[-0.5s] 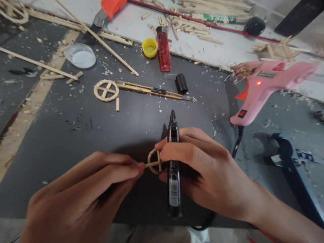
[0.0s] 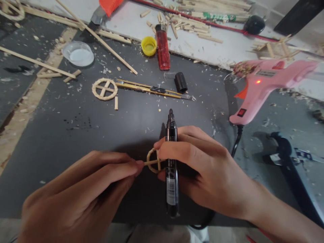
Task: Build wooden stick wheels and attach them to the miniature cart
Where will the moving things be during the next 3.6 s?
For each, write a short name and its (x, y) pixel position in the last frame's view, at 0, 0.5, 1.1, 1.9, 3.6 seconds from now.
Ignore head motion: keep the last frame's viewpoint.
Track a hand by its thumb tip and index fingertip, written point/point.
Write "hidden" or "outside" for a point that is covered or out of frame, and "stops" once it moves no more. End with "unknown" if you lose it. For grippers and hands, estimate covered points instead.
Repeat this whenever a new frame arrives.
black permanent marker: (172, 166) (238, 184) (214, 201) (211, 200) (197, 159)
wooden stick wheel: (158, 160) (176, 206) stops
dark blue cutting pliers: (296, 172) (296, 172) (296, 172) (296, 172) outside
right hand: (172, 164)/(152, 156) (180, 169)/(175, 150) (176, 180)/(176, 178) (178, 179)/(176, 178) outside

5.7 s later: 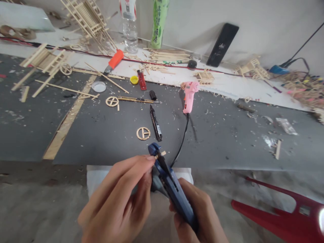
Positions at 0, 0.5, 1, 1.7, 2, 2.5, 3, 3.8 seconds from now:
short wooden stick: (155, 157) (155, 157) (153, 157) (145, 152) hidden hidden hidden hidden
dark blue cutting pliers: hidden hidden (169, 184) (175, 166) (171, 154) (165, 128) (217, 128) (203, 118)
left hand: (141, 169)/(154, 167) (141, 169)/(155, 166) (139, 167)/(155, 161) (139, 150)/(149, 139) (156, 130)/(155, 135) (142, 105)/(142, 108) (132, 122)/(133, 124) (138, 129)/(142, 130)

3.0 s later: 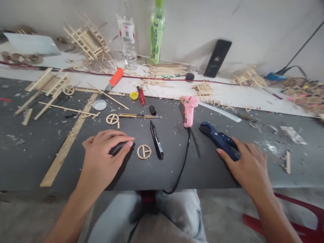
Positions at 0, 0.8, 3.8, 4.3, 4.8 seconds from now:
dark blue cutting pliers: (221, 140) (204, 134) (204, 134) (204, 134) (233, 140)
left hand: (133, 141)/(133, 142) (139, 148)/(142, 149) unknown
right hand: (220, 147)/(231, 138) (146, 159)/(147, 145) (145, 152)/(146, 149) (178, 152)/(179, 152) (236, 155)/(236, 145)

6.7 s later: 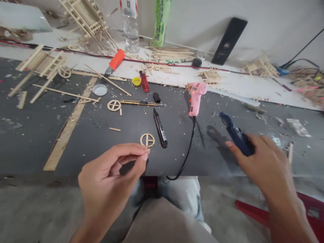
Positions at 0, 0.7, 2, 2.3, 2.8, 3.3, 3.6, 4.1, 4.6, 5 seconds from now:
wooden stick wheel: (147, 140) (147, 140) (147, 140) (147, 140) (148, 140) (149, 140) (149, 141) (153, 146) (156, 150) (157, 151)
dark blue cutting pliers: (237, 136) (229, 136) stops
tiny wooden spoke piece: (148, 151) (144, 137) (145, 145) (152, 153) hidden hidden hidden hidden hidden hidden
left hand: (142, 153)/(145, 155) (137, 140)/(143, 140) (141, 148)/(137, 145) (144, 150)/(141, 135) (141, 145)/(147, 135) (143, 147)/(149, 137) (145, 148)/(149, 137) (142, 150)/(148, 141) (149, 154)/(152, 142) (148, 157)/(154, 145)
right hand: (230, 140)/(240, 137) (222, 149)/(221, 150) (148, 145)/(146, 147) (157, 150)/(155, 155) (149, 141)/(145, 141) (151, 141)/(148, 142) (152, 141)/(148, 143) (146, 151)/(150, 146) (147, 157)/(153, 153) (148, 157)/(153, 155)

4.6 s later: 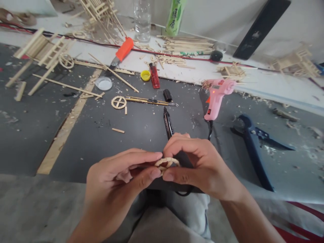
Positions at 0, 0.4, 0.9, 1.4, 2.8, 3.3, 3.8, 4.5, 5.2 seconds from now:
left hand: (157, 167)/(164, 156) (156, 171)/(167, 162) (154, 166)/(169, 157) (160, 167)/(160, 159) (156, 161)/(159, 167) (154, 160)/(158, 165) (163, 165)/(159, 150) (162, 170)/(156, 155) (164, 176)/(158, 155)
right hand: (155, 176)/(164, 168) (157, 176)/(162, 171) (159, 167)/(165, 167) (161, 167)/(165, 169) (155, 161)/(160, 168) (155, 158)/(157, 165) (162, 164)/(167, 168) (157, 160)/(163, 168) (155, 159)/(164, 168)

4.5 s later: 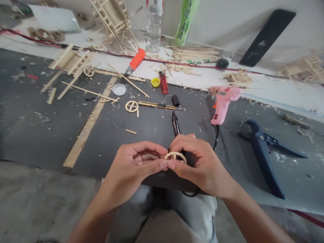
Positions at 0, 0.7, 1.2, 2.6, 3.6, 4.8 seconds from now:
wooden stick wheel: (175, 159) (175, 158) (176, 157) (179, 113) (178, 116) (179, 117)
left hand: (173, 168)/(166, 155) (174, 173)/(169, 155) (171, 162)/(168, 155) (179, 121)/(172, 111) (176, 123)/(173, 118) (175, 124)/(175, 118)
right hand: (167, 159)/(172, 166) (166, 158)/(174, 167) (173, 158)/(180, 167) (174, 113)/(173, 117) (174, 118)/(172, 121) (175, 120)/(176, 121)

